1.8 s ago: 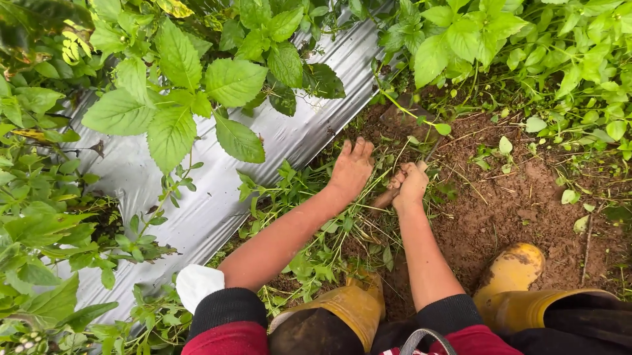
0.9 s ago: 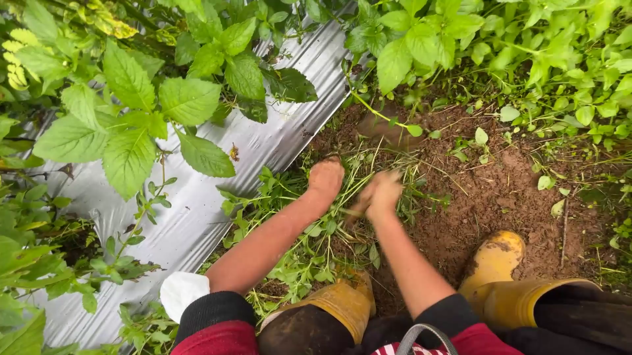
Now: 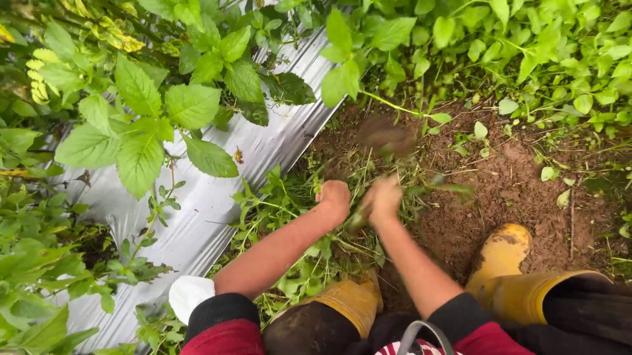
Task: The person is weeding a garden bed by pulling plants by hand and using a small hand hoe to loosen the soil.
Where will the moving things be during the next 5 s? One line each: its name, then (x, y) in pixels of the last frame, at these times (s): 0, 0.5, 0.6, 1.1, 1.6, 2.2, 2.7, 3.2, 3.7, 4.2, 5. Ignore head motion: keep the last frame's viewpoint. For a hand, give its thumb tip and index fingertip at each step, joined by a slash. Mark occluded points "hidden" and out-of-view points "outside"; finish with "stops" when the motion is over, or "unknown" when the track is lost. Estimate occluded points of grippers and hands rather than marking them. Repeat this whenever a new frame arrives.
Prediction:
small hand hoe with wooden handle: (385, 164) (419, 157) (463, 148) (474, 153) (434, 138) (430, 143) (439, 139) (403, 157) (379, 167) (374, 175) (371, 176)
loose bunch of grass and leafy weeds: (338, 212) (351, 213) (360, 208) (351, 209) (334, 241) (338, 256) (319, 256) stops
small handful of weed sprigs: hidden hidden hidden (356, 157) (356, 157) (356, 157) (351, 157) (350, 167) (309, 192) (304, 190) (320, 173)
left hand: (331, 203)/(331, 206) (366, 172)/(389, 151) (376, 182)/(404, 157) (356, 206)/(351, 205) (335, 249)/(336, 235) (340, 262)/(337, 245) (353, 189)/(343, 165) (348, 182)/(342, 190) (318, 217)/(314, 211) (308, 210)/(304, 215) (323, 142)/(337, 155)
right hand: (381, 179)/(382, 183) (406, 170)/(407, 174) (443, 159)/(443, 163) (448, 162)/(449, 168) (415, 152)/(416, 157) (405, 157)/(407, 163) (420, 154)/(419, 156) (393, 168)/(394, 172) (379, 177)/(380, 180) (369, 184)/(368, 189) (360, 190)/(361, 195)

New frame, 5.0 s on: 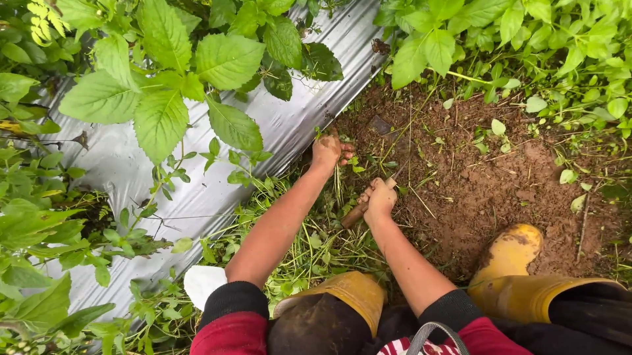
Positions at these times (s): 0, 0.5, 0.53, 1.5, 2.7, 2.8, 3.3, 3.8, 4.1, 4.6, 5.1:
small hand hoe with wooden handle: (385, 170) (427, 146) (429, 146) (377, 184) (452, 162) (413, 187) (405, 169) (410, 164) (416, 161) (459, 180) (458, 168)
small handful of weed sprigs: (338, 163) (343, 192) (343, 196) hidden hidden hidden hidden hidden hidden hidden hidden
left hand: (338, 131)/(350, 146) (344, 192)/(336, 202) (339, 195)/(333, 202) (331, 190)/(331, 187) (337, 163)/(348, 148) (338, 163)/(347, 150) (344, 195)/(339, 196) (326, 225)/(320, 221) (312, 241)/(312, 233) (345, 191)/(341, 188) (391, 153)/(384, 155)
right hand: (373, 183)/(373, 188) (407, 158)/(407, 164) (408, 159)/(408, 164) (371, 192)/(367, 199) (445, 168)/(438, 175) (405, 190)/(403, 197) (395, 176)/(392, 182) (394, 176)/(396, 181) (408, 172)/(409, 176) (442, 181)/(447, 186) (446, 177)/(443, 180)

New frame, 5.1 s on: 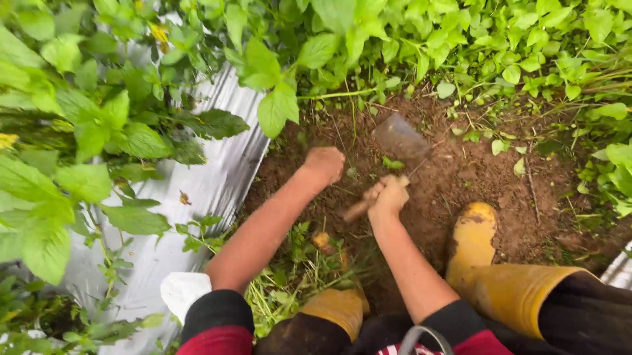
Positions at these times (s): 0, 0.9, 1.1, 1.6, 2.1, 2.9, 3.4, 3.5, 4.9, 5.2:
small hand hoe with wooden handle: (396, 168) (361, 184) (402, 163) (415, 161) (416, 166) (431, 130) (415, 126) (429, 121) (388, 135) (380, 144)
left hand: (333, 170)/(328, 173) (354, 173)/(372, 145) (346, 176)/(367, 144) (343, 174)/(358, 160) (331, 193)/(325, 191) (323, 183)/(314, 189) (319, 174)/(314, 169) (322, 164)/(319, 154) (347, 212)/(338, 208) (338, 231)/(348, 208)
right hand: (387, 178)/(386, 182) (349, 194)/(351, 200) (385, 174)/(386, 179) (398, 168)/(400, 176) (396, 173)/(398, 181) (407, 138)/(404, 145) (398, 137)/(398, 146) (407, 132)/(409, 140) (376, 156)/(382, 160) (376, 160)/(380, 164)

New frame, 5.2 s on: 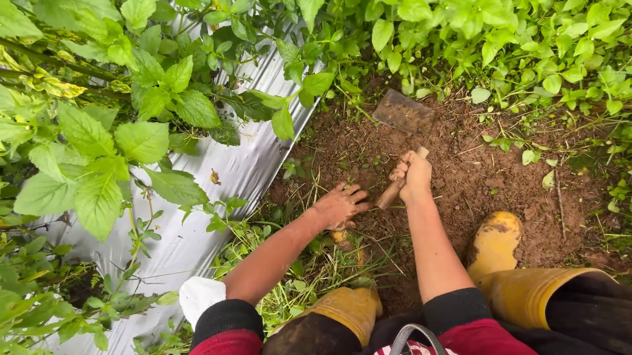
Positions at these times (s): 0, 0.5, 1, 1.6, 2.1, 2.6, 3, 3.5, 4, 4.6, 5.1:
small hand hoe with wooden handle: (408, 141) (353, 178) (531, 151) (524, 142) (591, 130) outside outside outside outside outside outside
left hand: (356, 225)/(368, 203) (342, 224)/(341, 211) (313, 238)/(309, 244) (335, 234)/(314, 225) outside outside (598, 193)/(598, 199) outside outside outside outside
right hand: (403, 157)/(406, 161) (354, 190)/(357, 193) (515, 151)/(513, 163) (517, 143)/(510, 148) (576, 129)/(572, 133) outside outside outside outside outside outside

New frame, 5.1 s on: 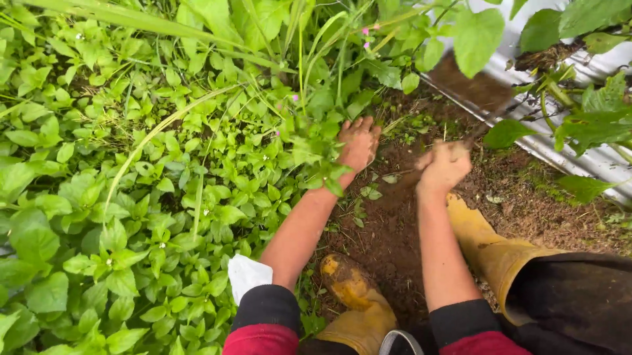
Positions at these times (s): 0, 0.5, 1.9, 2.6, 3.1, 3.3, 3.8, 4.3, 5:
small hand hoe with wooden handle: (462, 123) (464, 150) (411, 131) (423, 138) (383, 159) (387, 153) (356, 159) (372, 151) (393, 153)
tall clump of grass and leafy weeds: (316, 113) (316, 113) (306, 152) (290, 129) (272, 130) (268, 134) (246, 146) (258, 154) (261, 158)
left hand: (342, 123)/(353, 119) (347, 144)/(354, 147) (328, 143)/(330, 144) (343, 152)/(356, 144) (333, 154)/(327, 151) (336, 157)/(323, 153) (298, 165)/(290, 163) (290, 164)/(289, 173) (288, 169)/(285, 177)
right hand: (440, 140)/(442, 157) (444, 161)/(450, 167) (404, 151)/(407, 154) (401, 154)/(404, 158) (395, 169)/(380, 174) (380, 161)/(381, 168) (350, 174)/(352, 179) (363, 166)/(365, 170) (399, 169)/(387, 176)

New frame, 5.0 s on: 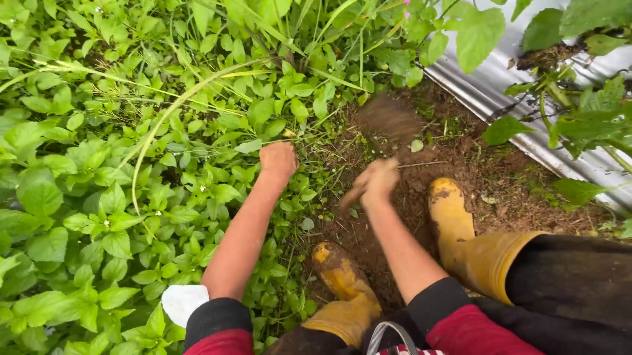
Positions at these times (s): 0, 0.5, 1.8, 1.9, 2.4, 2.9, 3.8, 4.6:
small hand hoe with wooden handle: (386, 148) (353, 167) (473, 56) (453, 55) (461, 34) (387, 68) (389, 104) (402, 69)
tall broadleaf weed plant: (425, 30) (425, 30) (300, 36) (285, 27) (299, 20) (299, 37) (284, 32) (211, 53)
left hand: (284, 160)/(281, 167) (286, 167)/(282, 171) (352, 91)/(342, 87) (351, 95)/(339, 94) (340, 92)/(332, 87) (333, 118)/(333, 109) (319, 124)/(311, 134) (309, 61)/(296, 33)
right hand: (391, 164)/(378, 170) (345, 181)/(345, 187) (434, 83)/(437, 92) (419, 86)/(418, 93) (416, 69)/(415, 73) (369, 97)/(373, 103) (381, 124)/(380, 128) (383, 99)/(386, 103)

